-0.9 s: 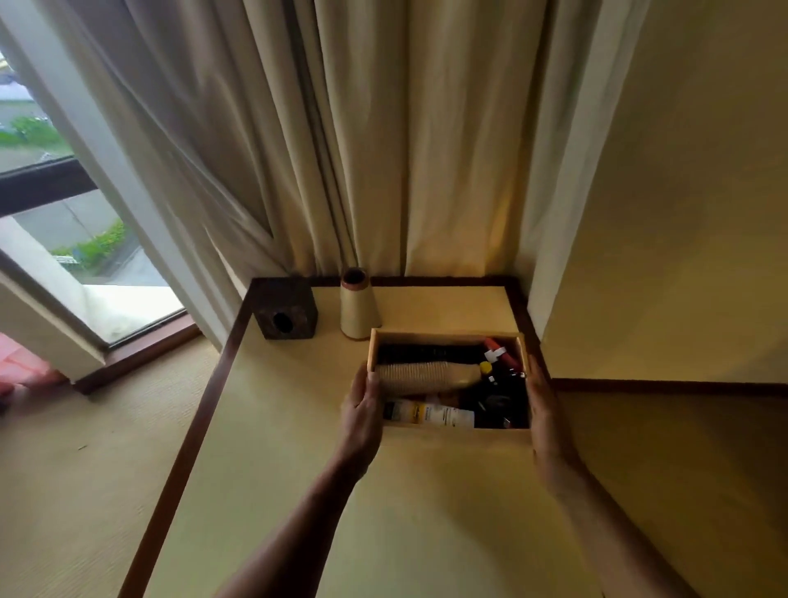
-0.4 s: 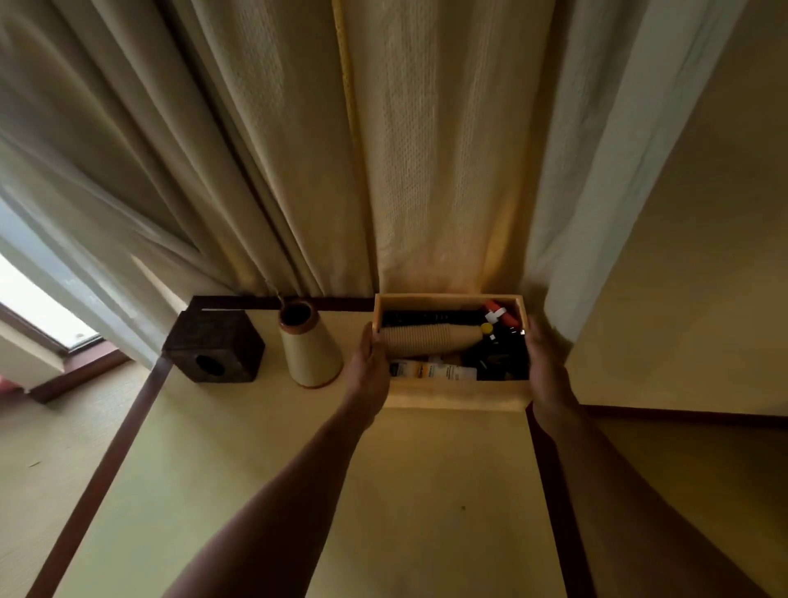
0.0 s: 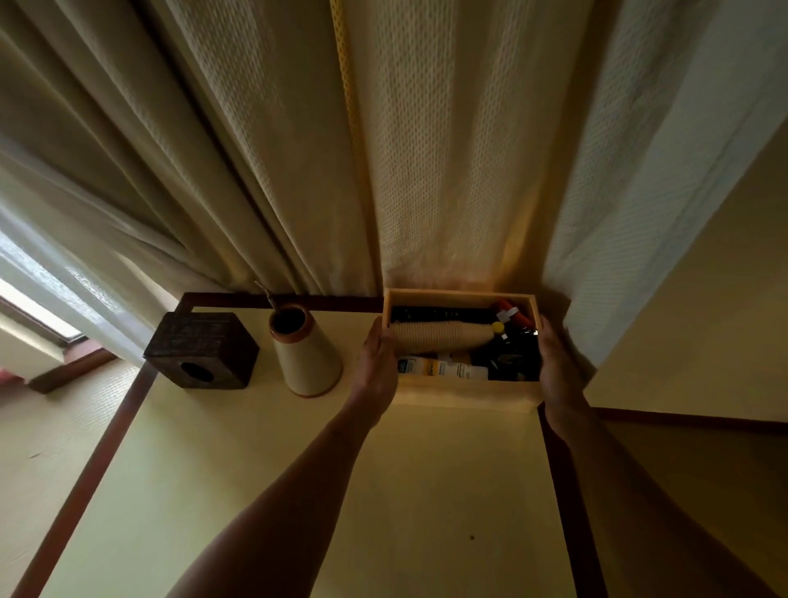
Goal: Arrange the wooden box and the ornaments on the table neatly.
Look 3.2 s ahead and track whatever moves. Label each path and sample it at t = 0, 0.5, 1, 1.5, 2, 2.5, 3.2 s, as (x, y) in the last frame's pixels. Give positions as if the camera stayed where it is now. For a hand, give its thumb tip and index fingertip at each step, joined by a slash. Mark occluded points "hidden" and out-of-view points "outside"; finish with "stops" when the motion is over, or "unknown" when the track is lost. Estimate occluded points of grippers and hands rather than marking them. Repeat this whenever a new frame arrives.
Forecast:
cream vase with brown rim: (304, 354) (305, 350) (336, 354) (343, 355) stops
dark wooden block with a hole: (203, 350) (203, 350) (203, 350) (203, 350) (212, 351) (285, 367) (291, 356)
left hand: (391, 324)/(402, 319) (328, 357)/(279, 318) (348, 355)/(326, 320) (276, 359)/(224, 328) (241, 350)/(186, 320) (318, 346)/(274, 331) (287, 340)/(257, 314)
right hand: (544, 329)/(538, 315) (382, 387)/(388, 372) (381, 382)/(383, 363) (380, 382)/(387, 365) (379, 378)/(400, 346) (377, 391)/(401, 349) (368, 455)/(401, 414)

